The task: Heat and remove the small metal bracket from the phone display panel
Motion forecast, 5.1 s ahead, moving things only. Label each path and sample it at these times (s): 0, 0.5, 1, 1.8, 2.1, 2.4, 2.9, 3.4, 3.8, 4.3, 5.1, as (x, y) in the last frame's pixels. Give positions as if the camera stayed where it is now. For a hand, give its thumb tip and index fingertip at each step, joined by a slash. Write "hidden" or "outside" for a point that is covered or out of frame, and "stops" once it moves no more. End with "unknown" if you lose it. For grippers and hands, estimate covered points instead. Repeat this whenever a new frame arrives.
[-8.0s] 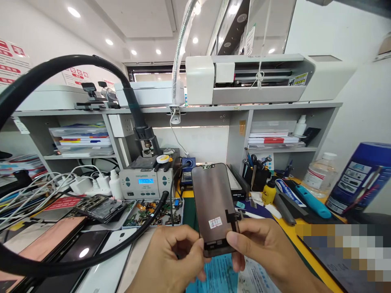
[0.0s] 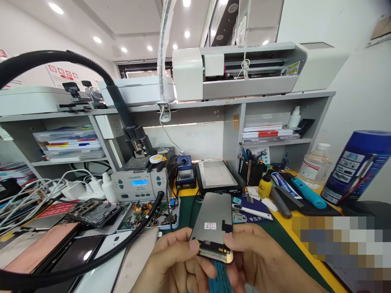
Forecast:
phone display panel: (214, 225) (212, 228) (211, 229) (210, 225) (208, 219) (207, 215) (210, 211) (210, 208) (210, 210) (209, 210) (198, 219)
left hand: (200, 238)/(204, 250) (194, 238)/(204, 250) (194, 238)/(201, 254) (203, 254)/(215, 259) (205, 250)/(213, 253) (208, 248)/(207, 257) (206, 240)/(209, 259) (211, 243)/(209, 255) (215, 249)/(211, 254) (207, 240)/(207, 242) (196, 228)/(188, 234)
right hand: (222, 231)/(224, 257) (223, 235)/(225, 260) (224, 235)/(227, 259) (220, 233)/(228, 257) (216, 237)/(230, 255) (217, 232)/(228, 247) (230, 232)/(228, 235) (228, 240)/(219, 229) (230, 244)/(216, 226) (230, 242)/(218, 230) (247, 222)/(245, 217)

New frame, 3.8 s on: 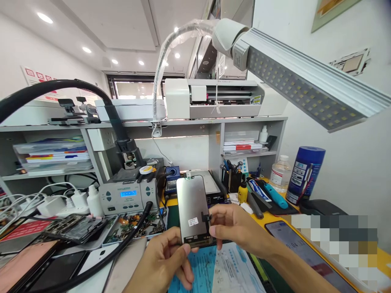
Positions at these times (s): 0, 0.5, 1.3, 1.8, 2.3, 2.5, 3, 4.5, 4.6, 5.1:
phone display panel: (194, 211) (193, 211) (184, 220) (176, 214) (178, 216) (176, 214) (174, 214) (188, 243) stops
small razor blade: hidden hidden hidden (223, 225) (222, 230) (218, 219) hidden (192, 245) (188, 251) (182, 258)
left hand: (197, 240)/(195, 249) (191, 234)/(192, 240) (182, 227)/(176, 235) (174, 218)/(172, 225) (176, 219)/(176, 223) (173, 219)/(174, 222) (172, 217)/(171, 225) (184, 247)/(180, 254) (183, 247)/(176, 254) (181, 247)/(175, 251)
right hand: (208, 235)/(199, 224) (209, 234)/(200, 227) (227, 223)/(226, 219) (230, 229)/(230, 224) (227, 235)/(229, 230) (223, 222)/(224, 219) (215, 235)/(207, 219) (196, 248)/(194, 251) (191, 253)/(188, 259) (187, 255)/(183, 264)

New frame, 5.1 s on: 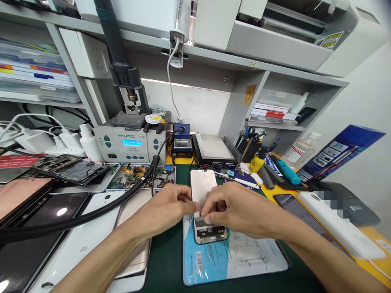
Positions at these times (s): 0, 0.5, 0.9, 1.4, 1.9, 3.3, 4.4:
phone display panel: (206, 203) (206, 204) (207, 204) (205, 204) (203, 200) (205, 171) (205, 171)
left hand: (201, 208)/(193, 210) (199, 207)/(187, 212) (198, 208)/(188, 213) (198, 207)/(190, 213) (204, 200)/(189, 208) (212, 187)/(214, 198) (212, 190)/(211, 201)
right hand: (208, 216)/(203, 224) (211, 218)/(205, 229) (216, 221)/(209, 232) (224, 226)/(217, 235) (223, 217)/(208, 221) (211, 192)/(209, 200) (209, 194)/(219, 215)

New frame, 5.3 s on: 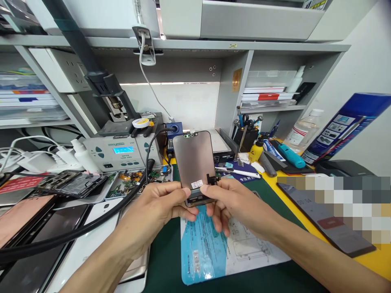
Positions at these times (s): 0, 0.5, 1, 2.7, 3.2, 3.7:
phone display panel: (195, 168) (194, 168) (202, 182) (208, 220) stops
hot air gun handpiece: (87, 55) (87, 55) (87, 55) (36, 0) hidden hidden
left hand: (196, 186)/(194, 205) (194, 189)/(194, 204) (198, 194)/(197, 207) (64, 12)/(51, 33) unknown
right hand: (199, 186)/(203, 200) (197, 187)/(202, 202) (202, 192)/(199, 190) (241, 164)/(238, 160) (238, 177)/(242, 177) (232, 167)/(229, 164)

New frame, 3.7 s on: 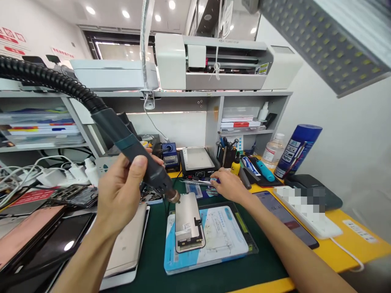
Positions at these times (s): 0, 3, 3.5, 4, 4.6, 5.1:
metal tweezers: hidden (219, 175) (208, 183) (209, 203) (227, 186) (220, 192)
right hand: (213, 180)/(212, 178) (220, 166)/(223, 170) (212, 196)/(216, 193) (217, 194)/(215, 195) (221, 162)/(222, 171) (204, 205)/(203, 201)

